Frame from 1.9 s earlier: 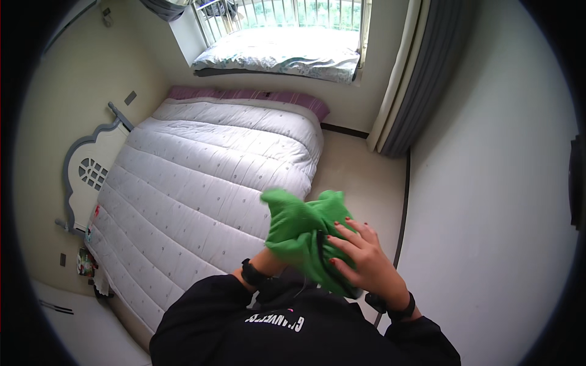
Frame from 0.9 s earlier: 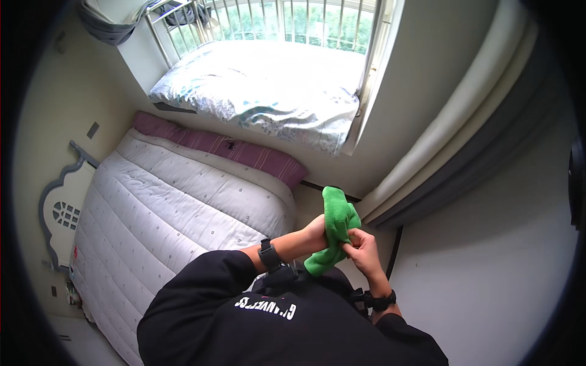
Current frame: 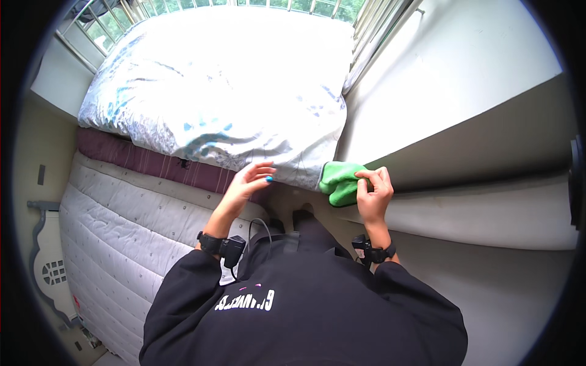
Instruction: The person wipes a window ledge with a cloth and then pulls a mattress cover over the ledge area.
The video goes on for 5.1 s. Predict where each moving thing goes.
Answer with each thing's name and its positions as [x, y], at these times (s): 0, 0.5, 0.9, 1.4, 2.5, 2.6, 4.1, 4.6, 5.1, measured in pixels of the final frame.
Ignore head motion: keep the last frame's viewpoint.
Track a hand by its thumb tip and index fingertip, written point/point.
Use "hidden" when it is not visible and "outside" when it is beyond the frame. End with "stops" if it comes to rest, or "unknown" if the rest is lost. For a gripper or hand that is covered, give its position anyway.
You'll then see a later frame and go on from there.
green cloth: [342, 183] [343, 167] [335, 131] [341, 53] hidden hidden outside stops
left hand: [267, 182]/[271, 163] [318, 177]/[324, 150] [306, 98]/[310, 89] [383, 22]/outside unknown
right hand: [364, 178]/[360, 174] [395, 163]/[393, 154] [391, 167]/[395, 152] [434, 173]/[461, 152] [447, 136]/[477, 132] [447, 137]/[477, 132] [318, 178]/[326, 175] [321, 182]/[321, 181] [322, 184]/[322, 185]

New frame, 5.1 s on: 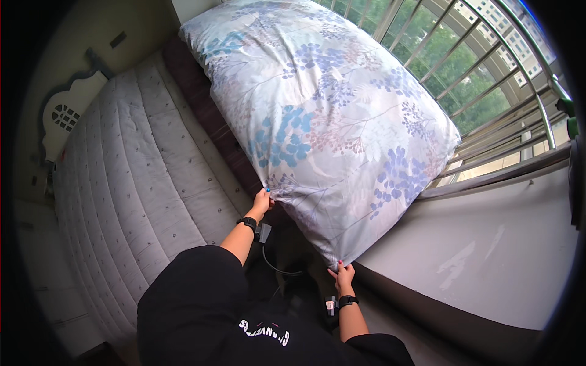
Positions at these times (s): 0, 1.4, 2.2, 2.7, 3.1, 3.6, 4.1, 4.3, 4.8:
floral mattress cover: [325, 119] [274, 69] [280, 69] [266, 66] [267, 69] [270, 69] [304, 93] [304, 93] [333, 108]
left hand: [268, 189]/[272, 191] [197, 191]/[196, 199] [198, 196]/[199, 203] [196, 192]/[196, 200] [196, 194]/[197, 200] [88, 161]/[99, 146] unknown
right hand: [339, 259]/[338, 259] [258, 75]/[263, 81] [263, 108]/[264, 108] [265, 138]/[264, 137] [263, 149]/[264, 145] [251, 147]/[255, 144] [252, 169]/[258, 172] [373, 182]/[375, 185] [389, 216]/[385, 221]

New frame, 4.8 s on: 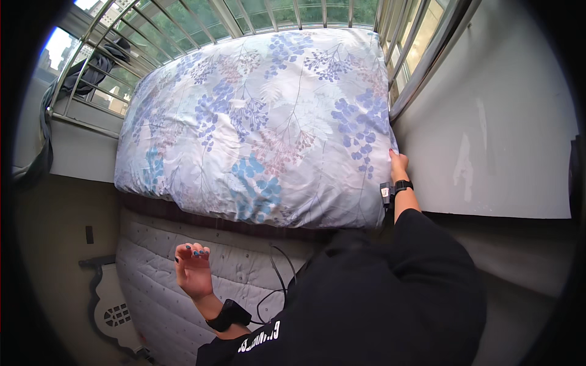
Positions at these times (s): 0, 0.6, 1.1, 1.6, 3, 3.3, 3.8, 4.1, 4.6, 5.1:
floral mattress cover: [261, 124] [258, 125] [265, 129] [255, 127] [229, 166] [219, 164] [228, 153] [235, 136] [225, 123] [202, 146]
left hand: [176, 258]/[186, 251] [177, 249]/[182, 240] [177, 251]/[180, 243] [178, 257]/[179, 251] [299, 239]/[301, 224] [335, 237]/[306, 220] [275, 242]/[279, 243] [237, 274]/[237, 271] [235, 291]/[234, 287] [256, 233]/[260, 231]
right hand: [388, 147]/[389, 153] [339, 173]/[345, 155] [387, 171]/[384, 178] [380, 176]/[378, 185] [302, 199]/[305, 197] [303, 209]/[300, 208] [296, 214]/[303, 220] [335, 171]/[333, 176] [287, 86]/[289, 76] [208, 239]/[202, 236]

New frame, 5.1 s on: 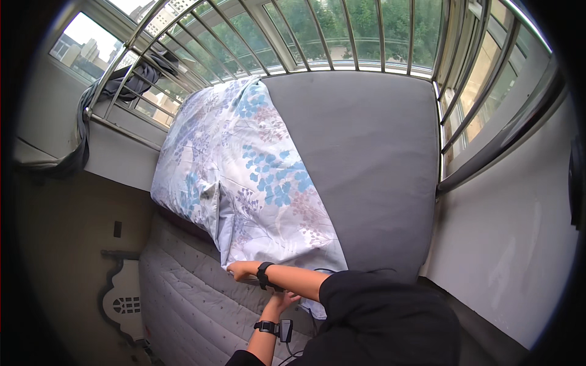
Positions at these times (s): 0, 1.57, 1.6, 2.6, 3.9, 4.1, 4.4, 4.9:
floral mattress cover: [243, 178] [177, 197] [174, 198] [190, 221] [185, 201] [187, 190] [191, 179] [192, 180]
gray mattress: [357, 165] [357, 165] [357, 165] [320, 202] [344, 184] [342, 176] [338, 167] [320, 163]
left hand: [284, 282]/[289, 279] [108, 225]/[105, 221] [101, 221]/[97, 217] [172, 282]/[172, 277] [259, 310]/[247, 296] [269, 310]/[260, 297] [314, 281]/[312, 272] [317, 274]/[319, 267]
right hand: [235, 279]/[229, 274] [356, 259]/[355, 259] [364, 257]/[364, 258] [406, 272]/[410, 269] [434, 280]/[446, 275] [448, 224]/[456, 230] [447, 208]/[452, 222] [432, 220]/[437, 200]

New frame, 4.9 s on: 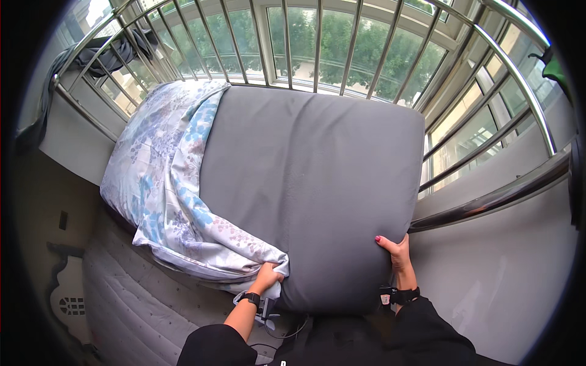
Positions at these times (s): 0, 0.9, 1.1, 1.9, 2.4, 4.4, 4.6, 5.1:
floral mattress cover: [169, 183] [172, 184] [176, 184] [174, 276] [184, 255] [279, 223] [303, 224] [301, 247]
gray mattress: [298, 188] [297, 185] [301, 190] [294, 238] [294, 238] hidden hidden hidden
left hand: [281, 277]/[282, 271] [288, 265]/[289, 262] [290, 261]/[291, 258] [240, 322]/[241, 317] [328, 327]/[330, 315] [276, 312]/[270, 308] [277, 297]/[275, 292] [276, 280]/[266, 272]
right hand: [381, 236]/[385, 223] [388, 250]/[389, 262] [388, 253]/[395, 262] [318, 287]/[324, 276] [203, 288]/[189, 253] [368, 285]/[375, 268] [382, 292]/[395, 283] [391, 289]/[388, 286]

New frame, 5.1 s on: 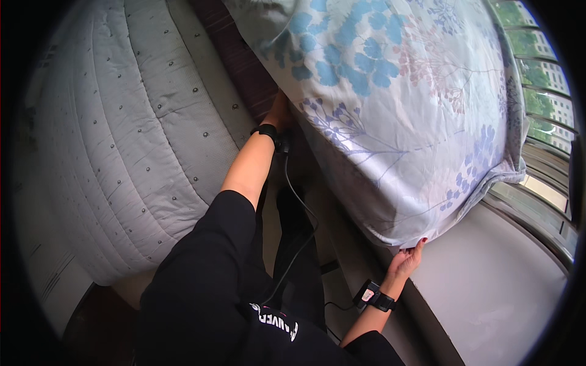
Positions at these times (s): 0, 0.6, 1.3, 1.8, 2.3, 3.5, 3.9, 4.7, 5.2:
floral mattress cover: [394, 91] [377, 66] [392, 68] [401, 93] [416, 2] [346, 59] [346, 36] [438, 16] [428, 7]
left hand: [305, 101]/[304, 80] [214, 118]/[231, 117] [309, 95]/[317, 94] [320, 85]/[338, 88] unknown
right hand: [424, 240]/[418, 233] [421, 255]/[410, 256] [417, 242]/[392, 240] [433, 259]/[420, 250] [403, 231]/[413, 216] [359, 233]/[353, 220] [398, 263]/[397, 248] [434, 130]/[463, 130] [451, 119]/[480, 128]

